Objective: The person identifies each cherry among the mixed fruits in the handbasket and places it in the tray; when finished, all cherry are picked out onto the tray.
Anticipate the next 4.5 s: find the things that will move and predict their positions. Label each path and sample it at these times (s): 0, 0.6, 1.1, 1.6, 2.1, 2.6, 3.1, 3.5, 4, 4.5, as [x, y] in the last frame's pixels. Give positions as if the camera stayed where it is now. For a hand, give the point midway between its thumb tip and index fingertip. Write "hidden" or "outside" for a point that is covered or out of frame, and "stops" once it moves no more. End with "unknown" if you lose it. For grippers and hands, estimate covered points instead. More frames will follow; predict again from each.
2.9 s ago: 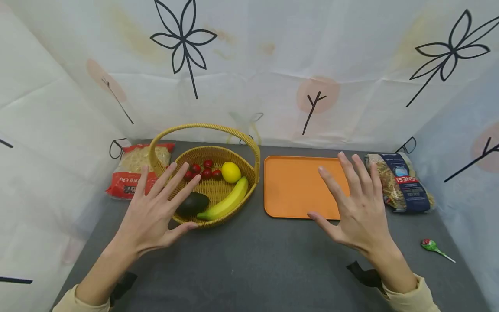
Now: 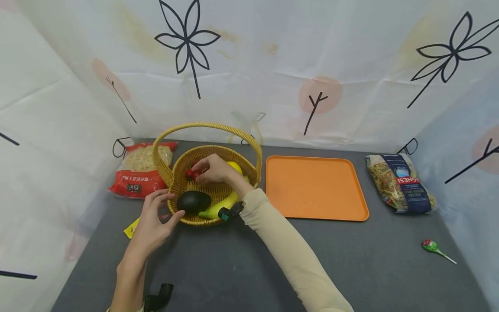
red cherry: [196, 175] [205, 176] [250, 185] [287, 167] [285, 165] [276, 165] stops
right hand: [192, 175] [201, 179] [244, 190] [282, 169] [283, 165] [274, 166] [273, 167] [275, 165] [274, 166] [241, 182]

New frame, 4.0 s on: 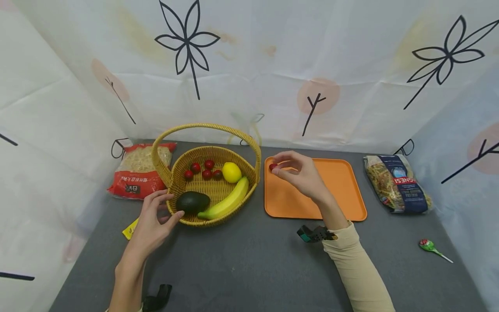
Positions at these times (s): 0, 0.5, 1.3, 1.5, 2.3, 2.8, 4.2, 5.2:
red cherry: [207, 174] [207, 174] [207, 174] [205, 174] [198, 176] [199, 177] [287, 170] [293, 167]
right hand: [272, 167] [240, 182] [202, 169] [199, 171] [195, 176] [194, 178] [283, 174] [291, 167]

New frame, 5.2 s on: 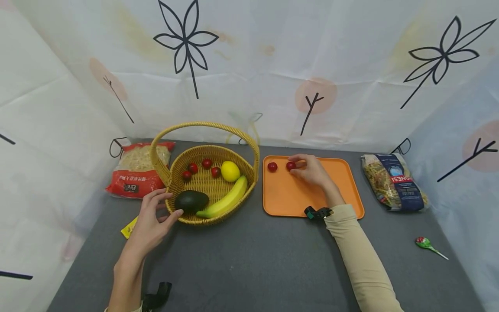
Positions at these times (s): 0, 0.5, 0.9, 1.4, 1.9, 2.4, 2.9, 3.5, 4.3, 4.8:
red cherry: [186, 175] [186, 175] [186, 175] [186, 175] [186, 175] [186, 176] [186, 177] [186, 175] [221, 188] [284, 171]
right hand: [290, 166] [290, 164] [279, 169] [237, 181] [197, 175] [181, 173] [180, 182] [182, 177] [218, 192] [282, 176]

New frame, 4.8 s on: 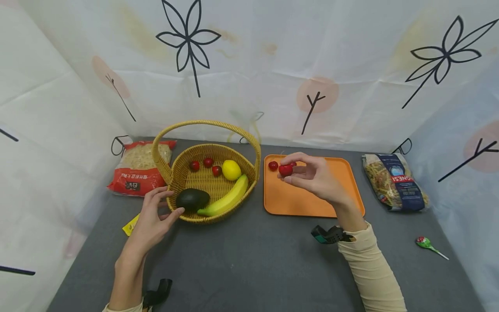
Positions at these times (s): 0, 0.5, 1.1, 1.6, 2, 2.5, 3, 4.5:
red cherry: [285, 170] [309, 163] stops
red cherry: [217, 171] [217, 171] [217, 171] [217, 171] [217, 171] [217, 171] [217, 171] [200, 169]
right hand: [283, 175] [307, 165] [306, 165] [310, 162] [296, 165] [258, 184] [214, 178] [194, 173]

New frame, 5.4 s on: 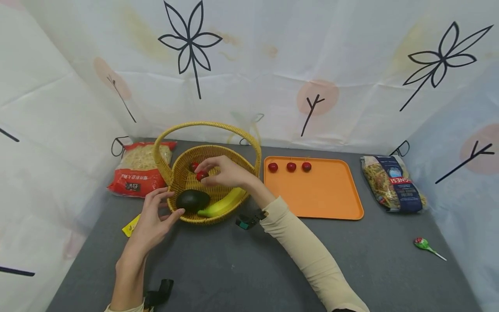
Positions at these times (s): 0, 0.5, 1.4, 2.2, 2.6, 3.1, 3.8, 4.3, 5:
red cherry: [202, 175] [236, 193] [275, 186] stops
right hand: [197, 178] [231, 198] [272, 188] [272, 189] [276, 183] [256, 186] [200, 168] [189, 165] [187, 171]

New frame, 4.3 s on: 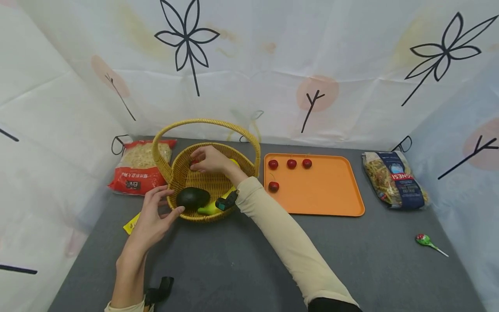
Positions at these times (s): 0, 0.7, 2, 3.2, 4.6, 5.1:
red cherry: [193, 166] [192, 168] [245, 186] [293, 184] stops
right hand: [188, 163] [187, 169] [243, 189] [289, 186] [240, 184] [200, 165]

